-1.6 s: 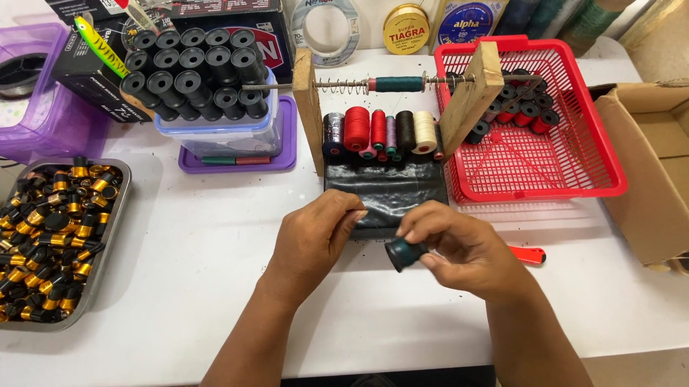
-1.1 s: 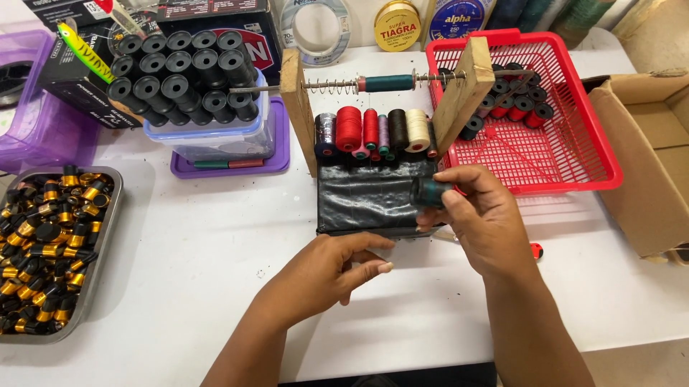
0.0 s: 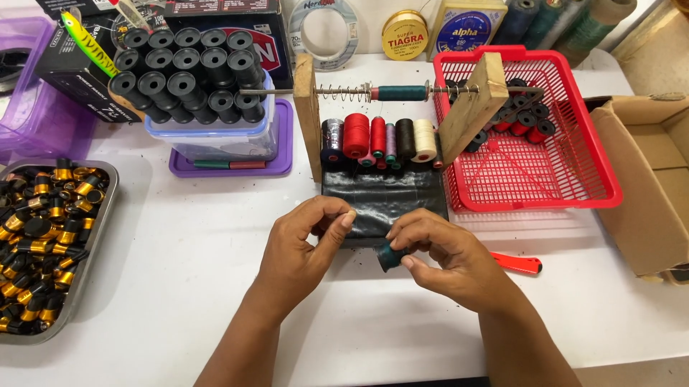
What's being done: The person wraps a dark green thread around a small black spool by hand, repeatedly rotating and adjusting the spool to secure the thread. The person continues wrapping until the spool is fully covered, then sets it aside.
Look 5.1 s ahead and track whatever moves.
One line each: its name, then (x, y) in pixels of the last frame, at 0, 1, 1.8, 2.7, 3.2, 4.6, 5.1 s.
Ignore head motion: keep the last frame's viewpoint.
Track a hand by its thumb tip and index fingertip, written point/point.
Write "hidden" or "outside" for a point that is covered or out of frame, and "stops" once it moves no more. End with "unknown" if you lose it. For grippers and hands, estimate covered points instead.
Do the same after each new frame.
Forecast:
small black spool wrapped with dark green thread: (393, 255) (442, 208) (400, 227) (395, 257) (453, 213) (388, 242) (390, 250)
left hand: (350, 214)/(356, 220) (398, 286)/(407, 271) (367, 234)/(370, 237) (344, 204)/(349, 209) (389, 269)/(395, 248) (344, 214)/(350, 226) (342, 207)/(348, 213)
right hand: (402, 262)/(392, 247) (459, 204)/(451, 195) (409, 237)/(407, 215) (406, 267)/(396, 245) (475, 220)/(468, 198) (401, 250)/(392, 229) (401, 256)/(388, 237)

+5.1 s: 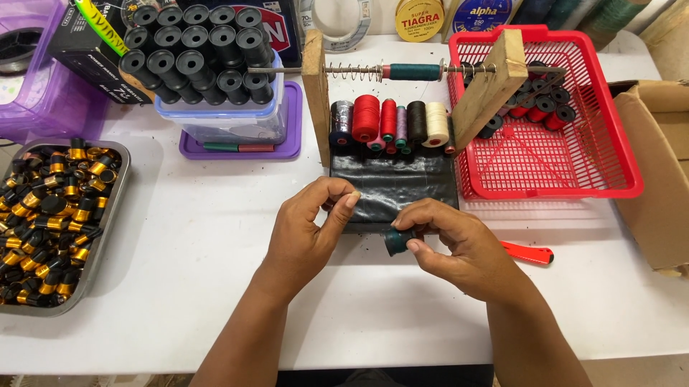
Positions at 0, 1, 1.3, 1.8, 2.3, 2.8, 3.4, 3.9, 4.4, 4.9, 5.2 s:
small black spool wrapped with dark green thread: (399, 240) (475, 188) (459, 186) (411, 213) (399, 235) (411, 251) (470, 199) (438, 200) (416, 209) (401, 237) (402, 247)
left hand: (351, 194)/(357, 200) (401, 267)/(408, 253) (402, 273)/(401, 277) (371, 228)/(375, 239) (360, 203)/(364, 202) (362, 200)/(367, 199) (399, 267)/(407, 250) (398, 278)/(401, 281) (388, 251)/(388, 256) (365, 215)/(368, 221) (361, 204)/(367, 213)
right hand: (411, 246)/(398, 226) (497, 189)/(490, 178) (475, 184)/(472, 177) (421, 226)/(420, 207) (411, 241)/(402, 224) (423, 257)/(414, 241) (493, 197)/(485, 187) (449, 199)/(449, 187) (423, 217)/(427, 197) (410, 248)/(405, 223) (413, 258)/(408, 232)

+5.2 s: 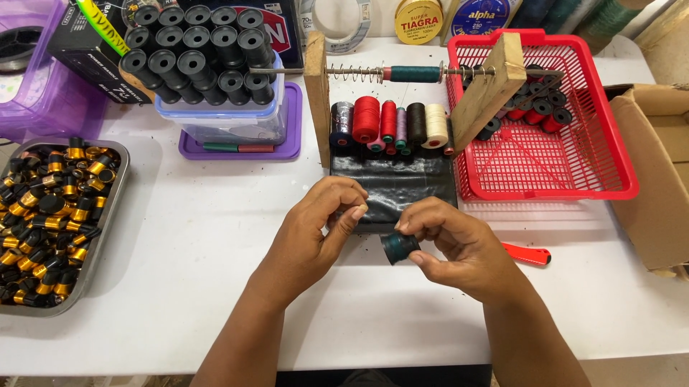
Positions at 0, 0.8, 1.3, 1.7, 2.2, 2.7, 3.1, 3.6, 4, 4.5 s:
small black spool wrapped with dark green thread: (399, 246) (461, 195) (433, 197) (400, 219) (396, 234) (395, 238) (395, 240) (409, 256) (470, 222) (447, 191)
left hand: (359, 204)/(365, 212) (402, 268)/(408, 233) (398, 269)/(396, 272) (367, 230)/(366, 235) (353, 204)/(357, 207) (353, 197)/(357, 200) (353, 195)/(356, 197) (361, 203)/(366, 198) (390, 255)/(399, 239) (407, 287)/(414, 272)
right hand: (410, 257)/(405, 232) (479, 198)/(474, 180) (443, 200)/(444, 185) (413, 229)/(412, 206) (408, 243)/(401, 215) (408, 251)/(398, 227) (408, 252)/(401, 237) (425, 266)/(422, 258) (498, 232)/(496, 215) (462, 201)/(460, 181)

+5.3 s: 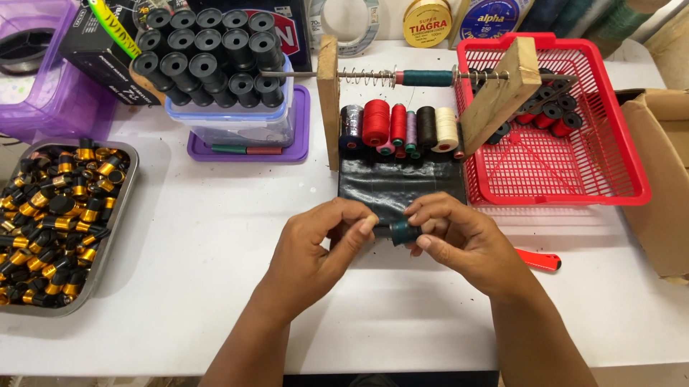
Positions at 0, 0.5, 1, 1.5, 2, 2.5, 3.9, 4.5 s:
small black spool wrapped with dark green thread: (404, 231) (402, 240) (409, 244) (410, 247) (477, 194) (409, 224) (463, 194) (416, 221)
left hand: (375, 223)/(378, 227) (362, 199)/(368, 201) (363, 197)/(368, 200) (364, 198)/(370, 198) (403, 268)/(413, 239) (383, 242)/(383, 243) (409, 304)/(422, 285) (358, 219)/(368, 225)
right hand: (422, 242)/(413, 223) (419, 250)/(409, 228) (426, 255)/(418, 238) (429, 257)/(421, 240) (500, 199)/(494, 184) (422, 228)/(417, 214) (475, 193)/(470, 183) (428, 232)/(423, 211)

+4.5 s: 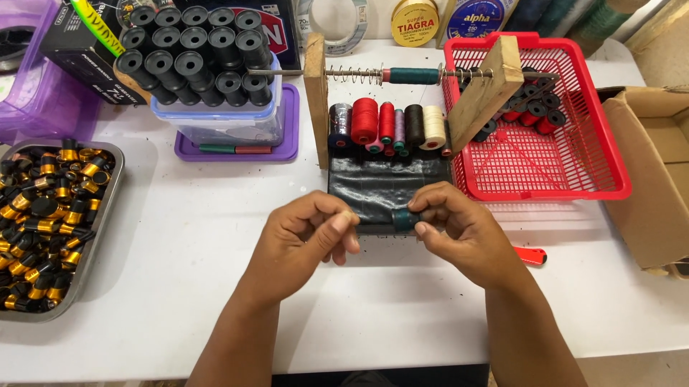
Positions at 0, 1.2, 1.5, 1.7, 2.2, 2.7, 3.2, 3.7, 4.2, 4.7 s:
small black spool wrapped with dark green thread: (406, 218) (452, 254) (481, 194) (467, 189) (404, 219) (395, 237) (403, 247) (448, 200) (406, 223) (397, 241)
left hand: (348, 217)/(358, 223) (357, 201)/(364, 207) (396, 245)/(397, 244) (403, 256)/(402, 255) (379, 241)/(382, 242) (364, 213)/(369, 211) (369, 214)/(374, 213) (400, 265)/(404, 247) (381, 242)/(382, 242) (373, 220)/(378, 218)
right hand: (418, 229)/(413, 208) (476, 258)/(462, 235) (508, 192)/(497, 182) (489, 189)/(482, 179) (417, 224)/(417, 207) (405, 246)/(403, 227) (419, 258)/(416, 235) (468, 200)/(463, 188) (419, 229)/(418, 211) (409, 251)/(406, 229)

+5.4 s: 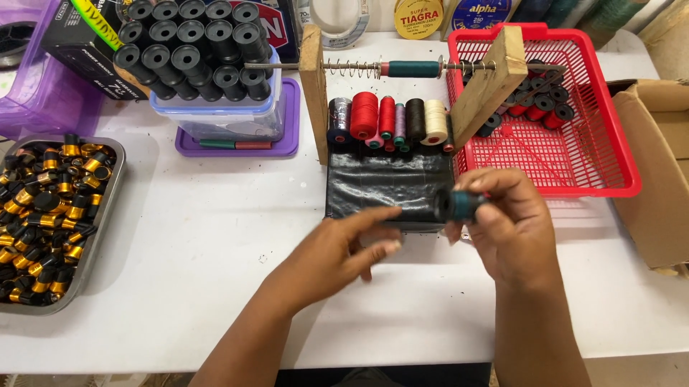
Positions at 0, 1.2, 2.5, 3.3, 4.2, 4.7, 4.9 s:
small black spool wrapped with dark green thread: (459, 205) (395, 239) (420, 206) (398, 237) (449, 197) (412, 213) (401, 226)
left hand: (392, 250)/(400, 216) (363, 208)/(371, 209) (391, 242)/(396, 238) (377, 217)/(380, 216) (394, 280)/(402, 283) (382, 253)/(389, 261) (367, 229)/(374, 238)
right hand: (479, 209)/(476, 186) (406, 247)/(403, 228) (433, 209)/(433, 192) (410, 247)/(408, 227) (465, 198)/(466, 185) (424, 218)/(426, 203) (414, 233)/(415, 217)

